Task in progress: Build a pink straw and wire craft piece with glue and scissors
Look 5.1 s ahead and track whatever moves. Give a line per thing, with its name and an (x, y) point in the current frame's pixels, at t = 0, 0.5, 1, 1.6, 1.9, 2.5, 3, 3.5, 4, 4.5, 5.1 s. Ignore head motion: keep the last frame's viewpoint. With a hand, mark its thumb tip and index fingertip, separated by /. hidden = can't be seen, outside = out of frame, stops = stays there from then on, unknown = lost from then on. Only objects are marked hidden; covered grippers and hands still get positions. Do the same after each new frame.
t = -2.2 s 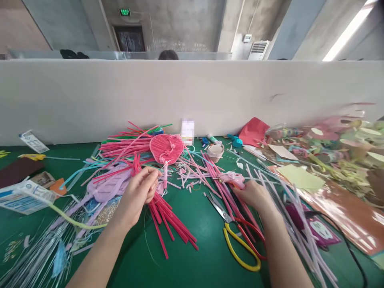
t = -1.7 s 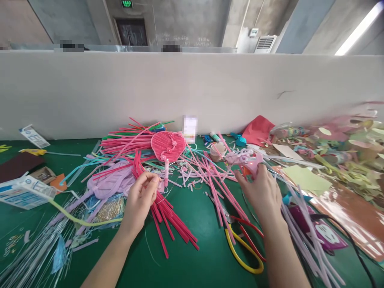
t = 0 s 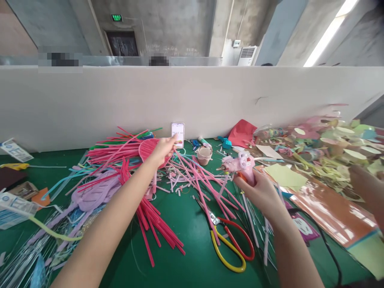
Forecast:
pink hot glue gun: (242, 164) (234, 154) (197, 167) (194, 171) (194, 171) (195, 170) stops
left hand: (181, 135)/(177, 144) (153, 160)/(154, 163) (150, 185)/(151, 188) (144, 188)/(146, 190) stops
right hand: (235, 176)/(249, 185) (219, 164)/(227, 172) (190, 177)/(200, 185) (192, 182)/(203, 190) (191, 182)/(203, 190) (191, 181)/(203, 190) stops

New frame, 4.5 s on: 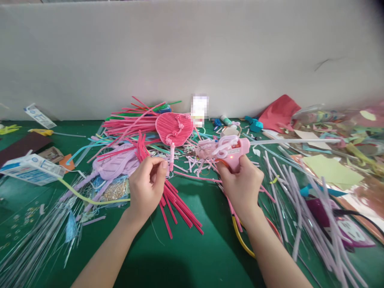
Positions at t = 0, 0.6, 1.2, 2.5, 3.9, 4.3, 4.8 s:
pink hot glue gun: (228, 150) (227, 149) (226, 150) (208, 151) (210, 152) (213, 151) (216, 150)
thin silver wire: (181, 168) (181, 168) (180, 169) (196, 210) (201, 199) (203, 199) (205, 192)
left hand: (164, 164)/(165, 167) (164, 164)/(165, 168) (163, 164)/(165, 166) (156, 161)/(158, 178) (158, 162)/(164, 176) stops
right hand: (221, 162)/(236, 172) (220, 162)/(235, 171) (220, 161)/(234, 171) (207, 160)/(213, 171) (210, 160)/(217, 172) (212, 161)/(222, 173) (215, 159)/(224, 171)

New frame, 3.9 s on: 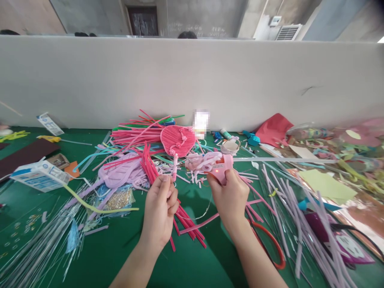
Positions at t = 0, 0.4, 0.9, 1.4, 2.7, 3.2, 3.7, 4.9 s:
pink hot glue gun: (214, 164) (217, 164) (219, 163) (225, 161) (228, 160) (224, 164) stops
thin silver wire: (207, 208) (209, 208) (211, 202) (211, 199) (198, 172) (192, 183) (190, 185) (190, 186)
left hand: (169, 172)/(172, 185) (170, 174)/(172, 186) (170, 173)/(173, 185) (172, 174)/(173, 186) (165, 158)/(169, 166) (180, 152)/(174, 159) stops
right hand: (214, 172)/(220, 183) (215, 172)/(225, 185) (218, 171)/(227, 183) (221, 170)/(229, 180) (220, 174)/(231, 183) (217, 176)/(230, 188) stops

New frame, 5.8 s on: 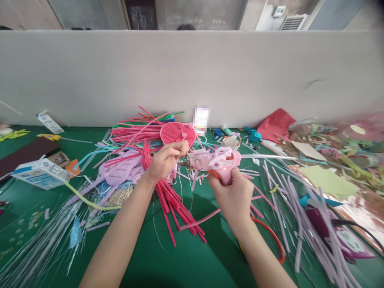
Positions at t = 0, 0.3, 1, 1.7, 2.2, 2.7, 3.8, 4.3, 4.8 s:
pink hot glue gun: (220, 161) (222, 162) (244, 157) (268, 176) (234, 178) (236, 181) (238, 179) (239, 178) (244, 177)
thin silver wire: (190, 181) (189, 181) (192, 171) (207, 207) (201, 188) (197, 186) (207, 193) stops
left hand: (180, 152)/(173, 158) (182, 154)/(174, 159) (187, 151)/(179, 160) (176, 160)/(181, 172) (183, 172)/(187, 179) (185, 178)/(188, 179) (185, 181)/(187, 181) (184, 182)/(186, 181) unknown
right hand: (214, 174)/(228, 187) (215, 174)/(231, 189) (236, 167)/(257, 185) (237, 182)/(249, 201) (220, 184)/(229, 190) (226, 185)/(233, 197) (222, 182)/(235, 202) (222, 180)/(231, 195) (224, 177)/(235, 194)

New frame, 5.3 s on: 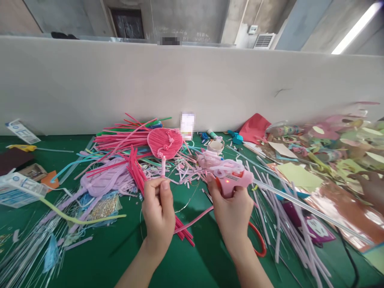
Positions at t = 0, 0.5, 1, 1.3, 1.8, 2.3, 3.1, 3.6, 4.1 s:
pink hot glue gun: (228, 174) (233, 175) (229, 167) (226, 164) (225, 162) (241, 160) (210, 190) (230, 184) (238, 198)
thin silver wire: (185, 194) (182, 193) (178, 184) (181, 184) (182, 185) (183, 182) (181, 195) (188, 195) (197, 195)
right hand: (209, 178)/(221, 192) (220, 183)/(233, 195) (228, 181)/(247, 187) (227, 181)/(246, 185) (225, 178)/(241, 183) (231, 175)/(247, 180) (208, 205)/(215, 205) (230, 196)/(247, 204) (245, 202)/(258, 211)

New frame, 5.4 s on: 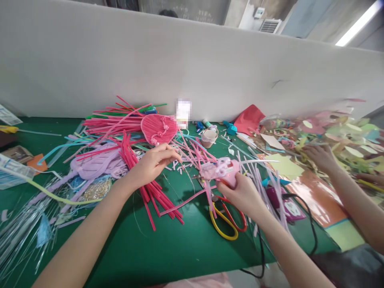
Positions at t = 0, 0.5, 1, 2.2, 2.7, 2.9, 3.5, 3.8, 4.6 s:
pink hot glue gun: (223, 171) (208, 177) (238, 159) (227, 159) stops
thin silver wire: (190, 178) (189, 179) (185, 179) (159, 202) (180, 181) (179, 189) (173, 193) (175, 191) (175, 188)
left hand: (172, 159)/(180, 165) (171, 161)/(179, 168) (164, 156)/(174, 160) (142, 168)/(144, 175) (144, 181)/(147, 189) (145, 189)/(150, 199) (151, 193)/(158, 204) (151, 192)/(155, 202) (150, 191)/(155, 202)
right hand: (219, 185)/(231, 190) (206, 189)/(214, 190) (226, 167)/(235, 171) (192, 173)/(189, 172) (204, 186)/(204, 190) (208, 193)/(209, 192) (178, 195)/(180, 185) (184, 191)/(186, 188) (186, 195)/(187, 182)

